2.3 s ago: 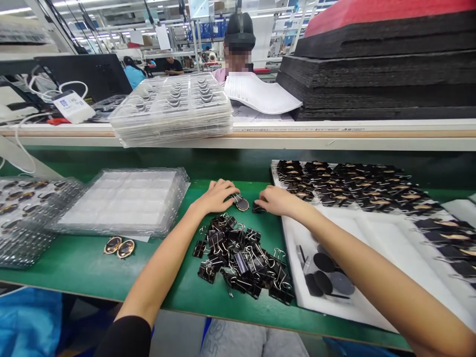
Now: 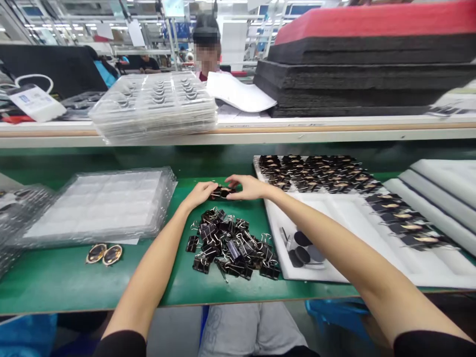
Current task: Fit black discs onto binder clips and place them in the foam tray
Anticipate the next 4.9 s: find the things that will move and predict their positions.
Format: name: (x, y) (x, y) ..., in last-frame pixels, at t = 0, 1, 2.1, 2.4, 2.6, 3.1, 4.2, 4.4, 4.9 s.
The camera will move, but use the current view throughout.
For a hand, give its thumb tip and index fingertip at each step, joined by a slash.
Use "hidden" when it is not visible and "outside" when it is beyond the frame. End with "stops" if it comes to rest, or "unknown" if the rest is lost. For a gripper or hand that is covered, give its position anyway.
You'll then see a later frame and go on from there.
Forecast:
watch case with black disc and binder clip: (219, 192) (439, 253) (437, 249) (441, 250) (441, 250) (441, 250) (441, 250) (441, 250) hidden
black binder clip: (226, 192) (461, 253) (457, 248) (456, 249) (456, 249) (456, 249) (456, 249) (456, 249) hidden
gold watch case: (112, 255) (112, 255) (112, 255) (112, 255) (112, 255) (112, 255) (113, 254) (120, 254) (163, 284)
left hand: (220, 183)/(218, 193) (222, 183)/(220, 188) (219, 186)/(218, 188) (220, 180)/(217, 184) (226, 203)/(228, 193) (193, 203)/(196, 197) (126, 253)/(115, 245) (134, 255)/(120, 241) (138, 270)/(130, 258)
right hand: (226, 194)/(224, 183) (452, 248)/(459, 249) (451, 252)/(440, 247) (449, 230)/(435, 224) (290, 262)/(283, 238) (274, 234)/(271, 242) (303, 228)/(294, 219) (304, 241)/(295, 232) (317, 229)/(314, 226)

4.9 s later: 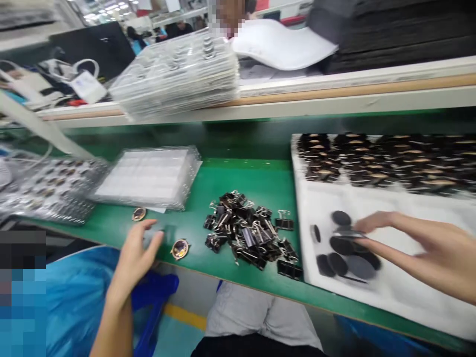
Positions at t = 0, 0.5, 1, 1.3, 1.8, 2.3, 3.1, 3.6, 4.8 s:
gold watch case: (180, 249) (187, 225) (244, 175) (243, 176) (246, 177) (245, 177) (245, 177) (249, 178) (244, 183)
black disc: (348, 234) (302, 209) (252, 177) (246, 176) (247, 176) (246, 175) (247, 176) (252, 176) (247, 182)
black binder clip: (284, 223) (284, 223) (284, 223) (284, 223) (279, 208) (269, 181) (266, 179) (265, 178) (248, 174)
left hand: (159, 235)/(155, 223) (190, 230)/(185, 207) (246, 182)/(247, 164) (247, 182)/(247, 163) (247, 182)/(247, 166) (246, 182)/(246, 166) (246, 182)/(246, 166) (250, 183)/(252, 164) (250, 187)/(253, 165)
right hand: (358, 238)/(355, 232) (313, 210)/(310, 205) (252, 178)/(255, 176) (248, 175)/(254, 172) (284, 197)/(283, 202) (280, 172)/(282, 176) (267, 151)/(273, 153) (268, 151)/(273, 152) (262, 190)/(270, 194)

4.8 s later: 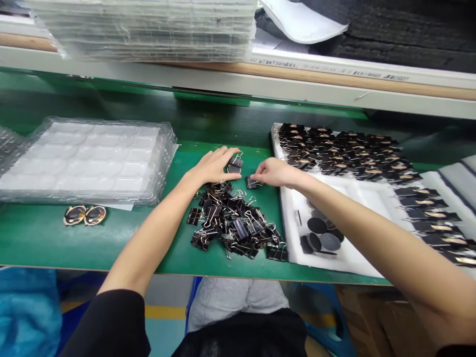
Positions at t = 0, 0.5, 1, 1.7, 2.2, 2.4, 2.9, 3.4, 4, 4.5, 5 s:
gold watch case: (234, 171) (232, 170) (233, 166) (241, 167) (242, 167) (241, 165) (254, 161) (324, 173) (389, 185) (386, 189) (386, 189)
black disc: (234, 170) (232, 169) (233, 164) (241, 165) (241, 165) (240, 163) (253, 158) (323, 171) (389, 183) hidden hidden
black binder clip: (235, 162) (230, 161) (225, 161) (233, 166) (234, 166) (231, 163) (242, 159) (307, 172) (369, 185) hidden hidden
black binder clip: (253, 182) (248, 167) (249, 168) (248, 167) (248, 166) (249, 165) (262, 159) (333, 172) (403, 186) hidden hidden
left hand: (238, 176)/(241, 152) (225, 158)/(234, 155) (226, 170)/(231, 157) (234, 173)/(233, 164) (237, 174)/(234, 164) (236, 167)/(233, 164) (228, 145)/(227, 158) (231, 153)/(229, 157) (231, 153)/(228, 157) (215, 155)/(218, 156) (113, 218)/(86, 216)
right hand: (250, 178)/(258, 182) (247, 160)/(248, 159) (247, 139)/(245, 137) (254, 145)/(253, 139) (254, 142)/(254, 138) (262, 126)/(257, 129) (260, 163)/(256, 158) unknown

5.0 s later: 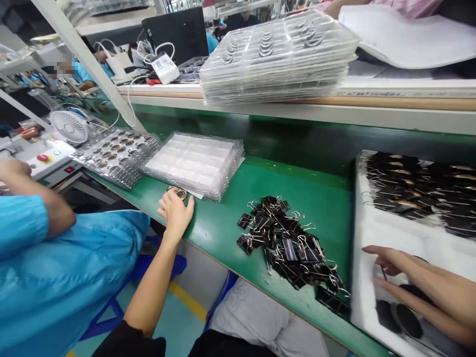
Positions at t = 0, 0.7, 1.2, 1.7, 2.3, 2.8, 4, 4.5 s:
gold watch case: (181, 194) (270, 173) (295, 183) (289, 183) (285, 183) (283, 183) (297, 188) (299, 189)
black disc: hidden (383, 223) (306, 187) (290, 181) (286, 182) (284, 182) (299, 187) (300, 188)
black binder clip: hidden hidden hidden hidden (297, 222) (315, 187) (307, 193) (308, 192)
left hand: (190, 198)/(178, 191) (272, 183)/(271, 161) (294, 191)/(301, 170) (294, 191)/(303, 171) (293, 190)/(299, 172) (293, 189)/(299, 171) (296, 195)/(308, 171) (299, 198)/(310, 170)
right hand: (377, 278)/(364, 254) (391, 226)/(382, 213) (305, 186)/(311, 182) (291, 184)/(305, 181) (304, 221)/(301, 223) (327, 189)/(324, 186) (322, 163)/(330, 161) (324, 161)/(328, 162)

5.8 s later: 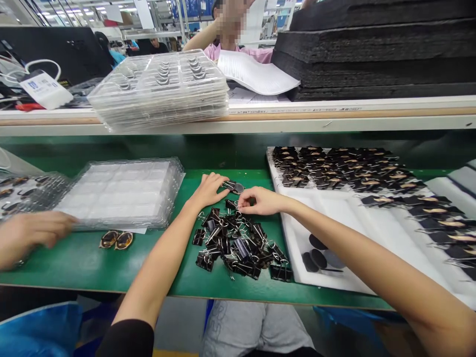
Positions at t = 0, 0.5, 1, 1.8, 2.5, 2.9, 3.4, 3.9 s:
gold watch case: (238, 188) (232, 181) (219, 171) (226, 181) (233, 182) (234, 181) (235, 182) (228, 183)
black disc: (238, 187) (232, 179) (219, 170) (228, 181) (234, 182) (236, 182) (236, 182) (229, 181)
black binder clip: (229, 184) (225, 179) (212, 172) (221, 179) (226, 181) (228, 182) (229, 182) (223, 183)
black binder clip: (231, 205) (233, 193) (235, 182) (244, 183) (244, 184) (244, 183) (244, 183) (237, 180)
left hand: (228, 189)/(230, 183) (222, 184)/(223, 179) (212, 175)/(210, 171) (218, 184)/(220, 179) (229, 186)/(228, 177) (231, 187)/(230, 178) (232, 187)/(230, 179) (225, 173)/(220, 185)
right hand: (239, 209)/(241, 210) (220, 206)/(223, 207) (245, 180)/(243, 186) (236, 157)/(237, 160) (241, 159)/(240, 162) (241, 158)/(240, 162) (240, 157)/(240, 162) (232, 186)/(231, 179)

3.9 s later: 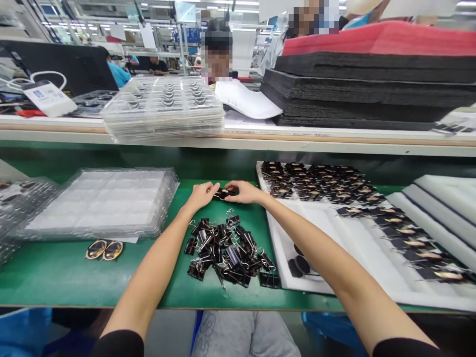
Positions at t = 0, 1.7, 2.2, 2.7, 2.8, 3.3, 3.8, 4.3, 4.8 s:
gold watch case: (222, 193) (359, 220) stops
gold watch case: (112, 250) (112, 250) (111, 253) (150, 273) (183, 234) (215, 198) stops
black disc: hidden hidden hidden hidden (278, 227) (220, 196) stops
black binder clip: (233, 220) (233, 220) (233, 220) (233, 220) (233, 220) (233, 220) (233, 220) (233, 220) (232, 199)
left hand: (219, 184)/(213, 195) (214, 183)/(216, 190) (127, 248)/(116, 249) (163, 261)/(159, 270) (185, 239)/(181, 248) (221, 206)/(218, 186) stops
right hand: (225, 197)/(224, 190) (317, 238)/(309, 231) unknown

